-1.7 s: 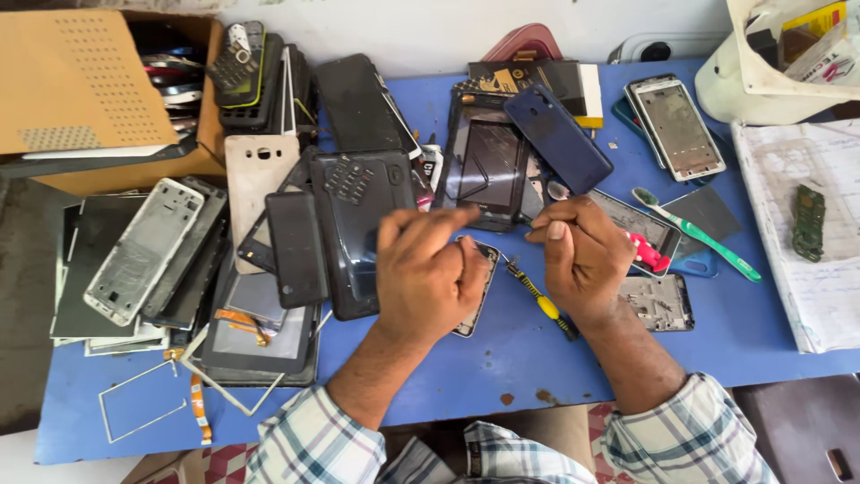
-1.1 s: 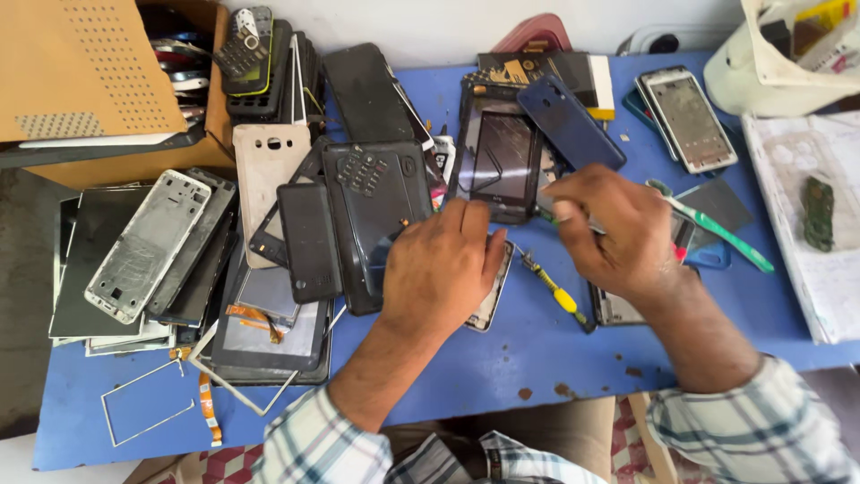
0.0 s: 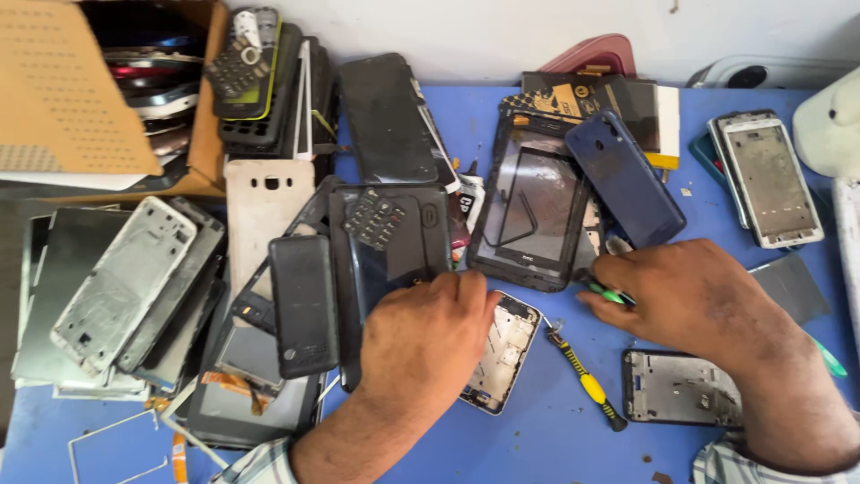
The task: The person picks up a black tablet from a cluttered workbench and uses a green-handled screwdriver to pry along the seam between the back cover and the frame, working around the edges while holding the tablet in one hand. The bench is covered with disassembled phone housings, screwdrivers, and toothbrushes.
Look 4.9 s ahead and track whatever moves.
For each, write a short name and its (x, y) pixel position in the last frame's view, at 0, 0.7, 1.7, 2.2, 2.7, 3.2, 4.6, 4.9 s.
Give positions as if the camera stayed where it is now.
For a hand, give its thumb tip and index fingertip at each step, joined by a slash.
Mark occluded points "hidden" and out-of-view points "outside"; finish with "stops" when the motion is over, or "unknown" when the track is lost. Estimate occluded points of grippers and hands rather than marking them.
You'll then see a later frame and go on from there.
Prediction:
black tablet back cover: (392, 262) (390, 279) (401, 278) (406, 293) (449, 291) (501, 331) (492, 271) (473, 253)
green-handled screwdriver: (607, 292) (617, 265) (553, 244) (516, 245) (555, 206) (607, 190) (615, 181) (707, 155)
dark Oppo phone back cover: (384, 262) (392, 298) (392, 287) (391, 293) (434, 293) (486, 329) (470, 273) (455, 252)
black phone keypad: (374, 218) (379, 214) (387, 208) (393, 218) (437, 218) (486, 250) (643, 166) (643, 166)
small black phone housing: (304, 305) (246, 302) (255, 300) hidden hidden hidden hidden hidden
left hand: (498, 303)/(466, 305) (390, 255)/(340, 200) (386, 247)/(364, 186) (392, 256)/(377, 195) (428, 265)/(423, 199) (481, 290)/(474, 230) (440, 239)/(418, 186) (427, 235)/(407, 188)
right hand: (584, 303)/(612, 284) (590, 260)/(623, 262) (554, 270)/(550, 249) (544, 281)/(514, 256) (537, 263)/(539, 232) (537, 260)/(579, 213) (589, 229)/(594, 204) (663, 191)/(660, 174)

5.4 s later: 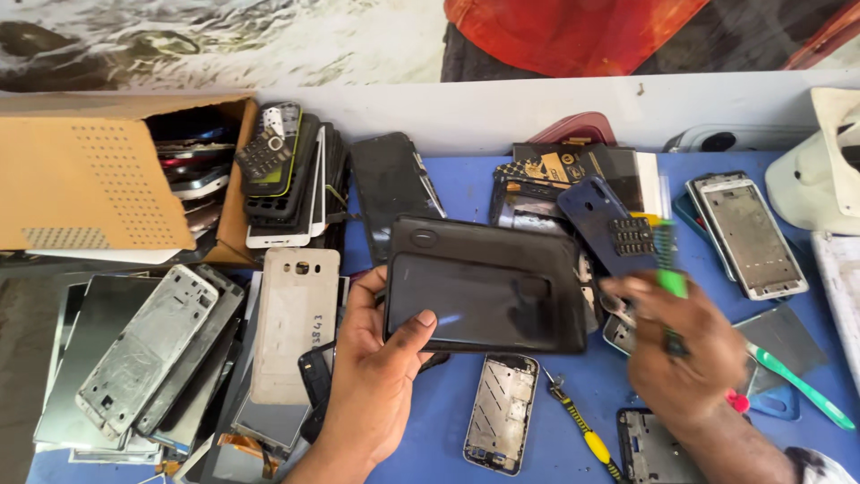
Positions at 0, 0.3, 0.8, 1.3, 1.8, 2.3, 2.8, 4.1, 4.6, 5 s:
black tablet back cover: (486, 286) (495, 295) (502, 295) (505, 303) (500, 296) (507, 302) (487, 289) (467, 251) (461, 253) (475, 287)
green-handled screwdriver: (669, 273) (580, 260) (577, 252) (574, 251) (578, 249) (579, 250) (721, 247) (717, 202) (585, 339) (695, 258)
dark Oppo phone back cover: (470, 300) (489, 311) (503, 307) (509, 316) (512, 315) (516, 318) (584, 255) (630, 246) stops
left hand: (429, 314)/(411, 273) (445, 332)/(424, 269) (434, 304)/(453, 271) (439, 305)/(464, 277) (427, 302)/(453, 271) (434, 306)/(459, 276) (413, 296)/(439, 267) (397, 320)/(415, 247) (371, 310)/(421, 260) (364, 309)/(399, 265)
right hand: (635, 289)/(639, 282) (532, 346)/(558, 274) (540, 340)/(559, 281) (544, 352)/(564, 288) (549, 346)/(569, 287) (549, 359)/(568, 283) (630, 267)/(686, 265) (687, 229)/(688, 215) (591, 385)/(589, 334) (657, 297)/(664, 268)

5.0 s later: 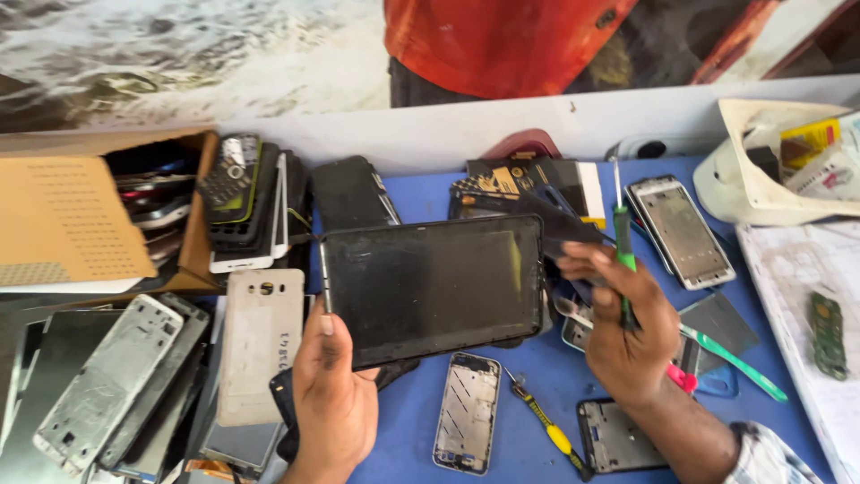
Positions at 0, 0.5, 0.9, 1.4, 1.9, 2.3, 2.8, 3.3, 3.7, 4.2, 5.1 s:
black tablet back cover: (433, 290) (441, 307) (466, 338) (451, 316) (337, 280) (338, 278) (345, 277) (346, 277) (343, 276) (345, 278) (366, 278)
green-handled screwdriver: (623, 249) (590, 248) (590, 255) (572, 261) (502, 306) (490, 317) (489, 315) (491, 309) (495, 310) (494, 308) (588, 258)
left hand: (326, 319)/(360, 276) (408, 391)/(410, 320) (445, 379)/(436, 303) (432, 364)/(425, 321) (352, 336)/(326, 298) (349, 326)/(315, 285) (352, 321)/(364, 300) (352, 319)/(368, 304) (350, 320)/(364, 302) (351, 321)/(367, 303) (360, 314)/(381, 301)
right hand: (595, 287)/(599, 260) (547, 293)/(577, 264) (535, 294)/(563, 270) (542, 289)/(554, 274) (499, 341)/(495, 327) (502, 352)/(484, 333) (509, 356)/(487, 337) (497, 353)/(489, 334) (502, 354)/(494, 335) (502, 348)/(492, 336) (549, 284)/(562, 280)

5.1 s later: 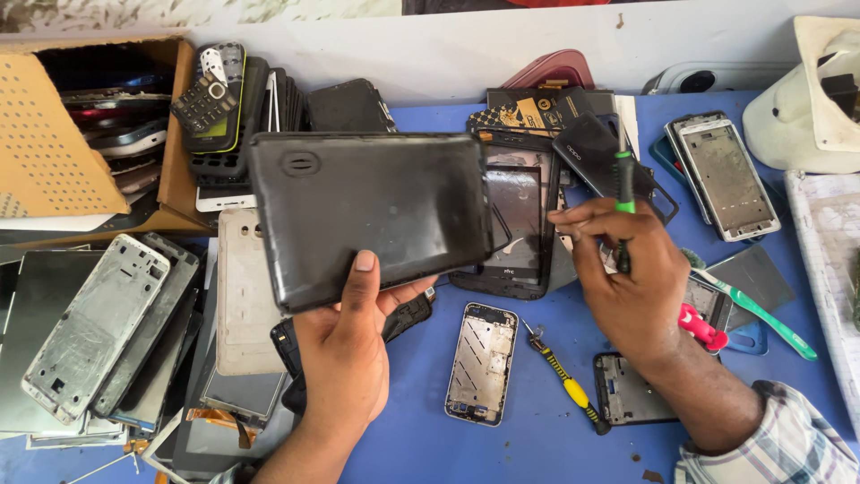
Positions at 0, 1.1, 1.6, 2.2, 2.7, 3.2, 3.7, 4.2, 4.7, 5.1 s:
black tablet back cover: (372, 215) (384, 218) (374, 215) (370, 212) (359, 192) (362, 195) (374, 204) (375, 213) (374, 208) (360, 206)
green-handled screwdriver: (623, 199) (634, 229) (553, 310) (570, 302) (573, 301) (580, 318) (577, 329) (560, 333) (561, 325) (543, 365)
left hand: (365, 256)/(389, 242) (417, 284)/(421, 294) (400, 269)/(404, 230) (417, 283)/(412, 234) (400, 281)/(452, 269) (410, 286)/(444, 250) (423, 297)/(448, 255) (434, 304)/(446, 259) (436, 298)/(442, 255) (424, 299)/(429, 246)
right hand: (575, 229)/(592, 223) (628, 239)/(614, 228) (579, 315)/(548, 296) (592, 303)/(558, 285) (574, 310)/(553, 297) (588, 325)/(563, 304) (579, 340)/(558, 316) (557, 344)/(542, 321) (573, 331)/(556, 307) (539, 375)/(530, 340)

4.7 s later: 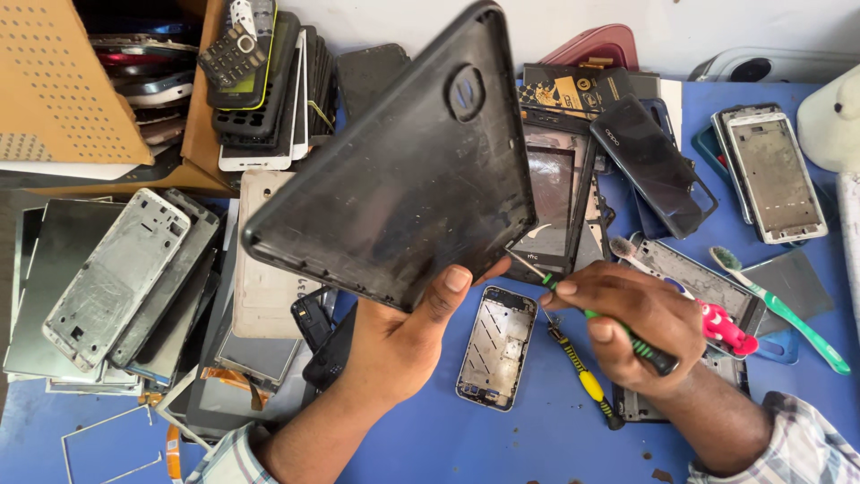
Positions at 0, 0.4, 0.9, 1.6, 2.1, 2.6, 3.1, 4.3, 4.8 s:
black tablet back cover: (403, 175) (389, 171) (432, 212) (354, 152) (343, 143) (363, 147) (345, 150) (392, 162) (403, 162)
green-handled screwdriver: (589, 311) (568, 349) (572, 341) (589, 257) (520, 255) (536, 248) (624, 235) (601, 218) (627, 219)
left hand: (461, 272)/(469, 229) (450, 271)/(457, 218) (473, 292)/(480, 249) (428, 240)/(438, 218) (419, 227)/(432, 211) (432, 235)/(441, 215) (422, 237)/(436, 224) (420, 244)/(441, 228) (434, 251)/(457, 228)
right hand: (601, 316)/(584, 292) (562, 359)/(555, 323) (568, 344)/(562, 318) (557, 282)/(556, 260) (519, 295)/(499, 276) (526, 289)/(512, 276) (573, 258)/(597, 238) (568, 249)/(566, 238) (561, 245)/(585, 241)

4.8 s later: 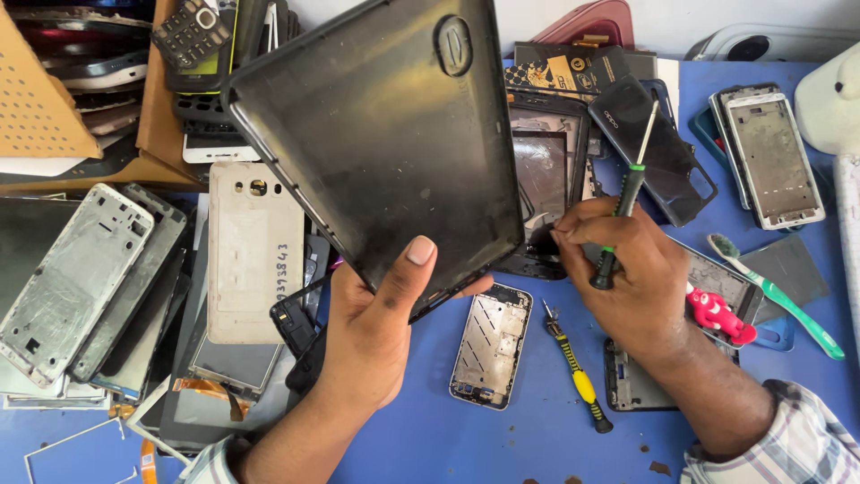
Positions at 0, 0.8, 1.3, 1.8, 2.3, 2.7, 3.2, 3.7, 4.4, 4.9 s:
black tablet back cover: (387, 148) (410, 155) (457, 161) (475, 164) (473, 166) (509, 187) (468, 166) (476, 171) (468, 169) (464, 178)
green-handled screwdriver: (625, 204) (655, 231) (645, 249) (629, 258) (626, 262) (616, 261) (639, 251) (598, 263) (568, 317) (572, 308)
left hand: (423, 244)/(447, 217) (457, 272)/(473, 247) (475, 286)/(499, 265) (490, 291)/(503, 303) (488, 295)/(510, 297) (493, 302)/(515, 303) (478, 290)/(506, 302) (474, 291)/(491, 314) (462, 275)/(498, 275) (453, 256)/(453, 300)
right hand: (556, 233)/(582, 229) (559, 259)/(611, 259) (541, 282)/(596, 283) (524, 288)/(580, 290) (524, 293)/(577, 290) (516, 293)/(570, 285) (546, 278)/(590, 280) (517, 290)/(560, 296) (529, 322)/(544, 325) (528, 334)/(546, 330)

